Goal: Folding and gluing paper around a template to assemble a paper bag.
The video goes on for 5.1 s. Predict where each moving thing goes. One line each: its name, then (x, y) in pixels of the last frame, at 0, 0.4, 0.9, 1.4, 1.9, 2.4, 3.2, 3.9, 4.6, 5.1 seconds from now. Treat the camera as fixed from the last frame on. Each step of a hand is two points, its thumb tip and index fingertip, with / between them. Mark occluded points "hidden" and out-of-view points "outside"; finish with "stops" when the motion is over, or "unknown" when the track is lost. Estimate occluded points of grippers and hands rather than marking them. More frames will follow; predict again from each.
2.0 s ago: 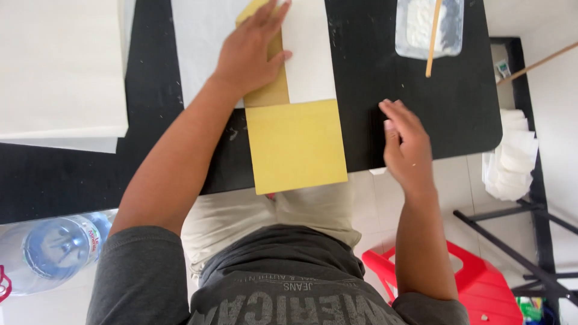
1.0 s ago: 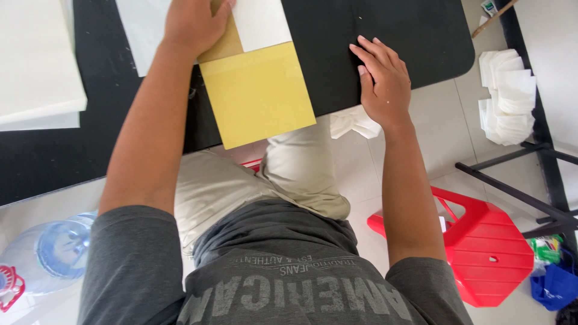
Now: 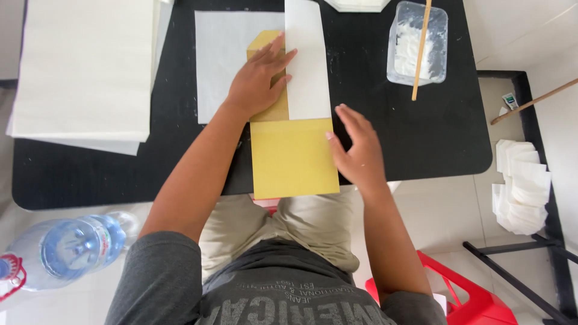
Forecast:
left hand: (288, 75)/(296, 49) (290, 83)/(311, 74) (334, 64)/(331, 33) (331, 84)/(338, 56) (335, 54)/(332, 19) (331, 103)/(338, 76) (325, 96)/(329, 67) (336, 54)/(329, 17) (303, 124)/(314, 105) (301, 123)/(313, 107)
right hand: (333, 132)/(338, 108) (315, 134)/(323, 109) (317, 131)/(323, 107) (318, 130)/(324, 106) (318, 131)/(323, 107) (317, 133)/(324, 109) (318, 132)/(325, 109) (320, 130)/(325, 107) (317, 115)/(326, 89) (313, 43)/(320, 27)

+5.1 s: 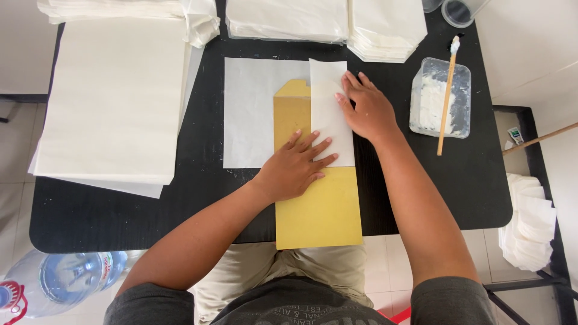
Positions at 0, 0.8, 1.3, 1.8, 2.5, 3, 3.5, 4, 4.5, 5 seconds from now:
white paper sheet: (289, 113) (289, 112) (290, 113) (294, 114) (298, 111) (315, 113) stops
left hand: (325, 176)/(336, 159) (325, 175)/(335, 158) (264, 119)/(234, 89) (259, 115)/(246, 85) (259, 93)/(234, 108) (303, 100)/(292, 108) (318, 100)/(307, 120) (319, 131)/(317, 104) (323, 128)/(317, 91) (318, 126)/(309, 89)
right hand: (338, 96)/(344, 80) (311, 99)/(311, 75) (311, 98)/(313, 74) (313, 99)/(313, 73) (312, 98)/(314, 72) (313, 97)/(315, 71) (317, 98)/(315, 72) (322, 92)/(322, 65) (325, 94)/(326, 64) (286, 104)/(282, 88)

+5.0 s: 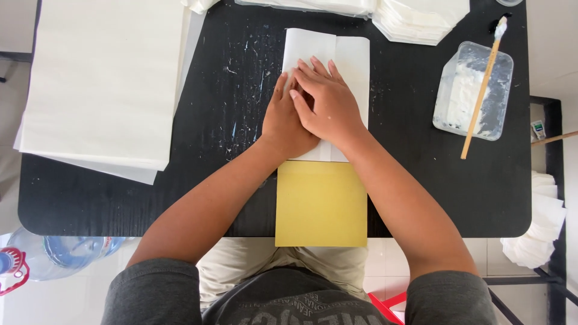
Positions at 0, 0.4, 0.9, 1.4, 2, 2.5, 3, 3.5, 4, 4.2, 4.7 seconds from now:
white paper sheet: (325, 97) (323, 99) (318, 99) (321, 100) (326, 100) (355, 115) (361, 115) stops
left hand: (329, 115)/(322, 73) (328, 120)/(323, 82) (332, 120)/(319, 94) (331, 120)/(320, 88) (338, 120)/(331, 79) (367, 129)/(358, 89) (371, 80)/(362, 42) (337, 145)/(335, 100) (346, 103)/(338, 62) (347, 94)/(334, 51) (335, 196)/(324, 156)
right hand: (296, 89)/(292, 69) (270, 77)/(282, 48) (255, 80)/(279, 55) (273, 52)/(282, 36) (344, 174)/(356, 139) (357, 191)/(356, 163) (361, 189)/(361, 162) (356, 187)/(359, 162) stops

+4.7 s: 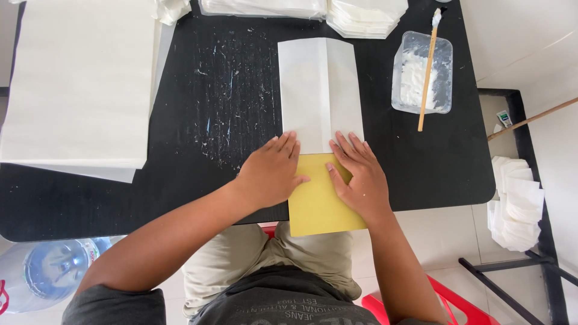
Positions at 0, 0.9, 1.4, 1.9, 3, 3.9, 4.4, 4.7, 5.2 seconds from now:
white paper sheet: (321, 97) (321, 98) (308, 100) (296, 100) (291, 93) stops
wooden glue brush: (429, 70) (429, 70) (429, 70) (429, 70) (437, 60) (491, 47) (501, 50) (495, 49) (508, 66)
left hand: (309, 179)/(296, 145) (333, 147)/(314, 102) (287, 125)/(313, 79) (293, 140)/(284, 121) (331, 155)/(331, 129) (330, 155)/(331, 127) (328, 154)/(330, 126) (324, 152)/(330, 126) (323, 155)/(331, 124)
right hand: (327, 166)/(329, 143) (328, 168)/(331, 143) (328, 168)/(338, 138) (327, 168)/(338, 138) (449, 55)/(437, 51) (487, 48)/(483, 34) (502, 50)/(498, 37) (498, 49)/(493, 37) (523, 66)/(519, 49)

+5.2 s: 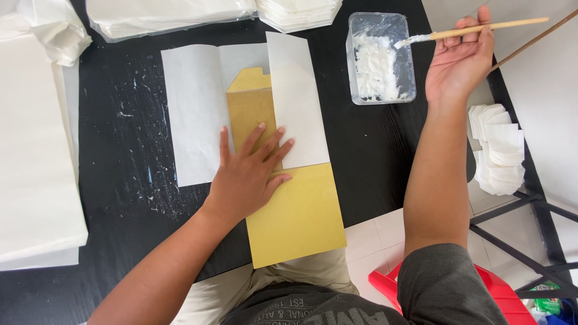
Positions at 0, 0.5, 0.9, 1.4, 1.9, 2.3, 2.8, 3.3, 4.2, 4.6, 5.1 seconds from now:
wooden glue brush: (472, 31) (458, 24) (272, 44) (185, 41) (230, 26) (223, 32) (223, 34) (228, 33) (223, 29) (224, 27) (220, 25)
right hand: (488, 29)/(482, 10) (457, 15)/outside (273, 26)/(293, 9) (169, 49)/(180, 41) (182, 45)/(184, 39) (177, 47)/(181, 44) (177, 50)/(180, 46) (182, 46)/(184, 44) (179, 53)/(179, 48) (179, 52)/(182, 48) (175, 43)/(176, 41)

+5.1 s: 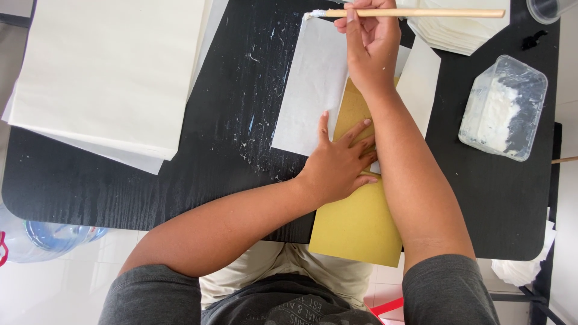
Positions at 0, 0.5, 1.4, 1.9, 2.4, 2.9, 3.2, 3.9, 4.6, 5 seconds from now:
wooden glue brush: (405, 13) (410, 17) (412, 12) (409, 21) (406, 33) (406, 27) (402, 10) (426, 17) (418, 34) (393, 38)
right hand: (351, 12)/(354, 10) (349, 24)/(356, 16) (358, 8)/(365, 8) (348, 24)/(354, 12) (340, 39)/(352, 22) (344, 38)/(356, 18) (353, 14)/outside (363, 19)/outside (347, 40)/(361, 22) (340, 50)/(352, 29)

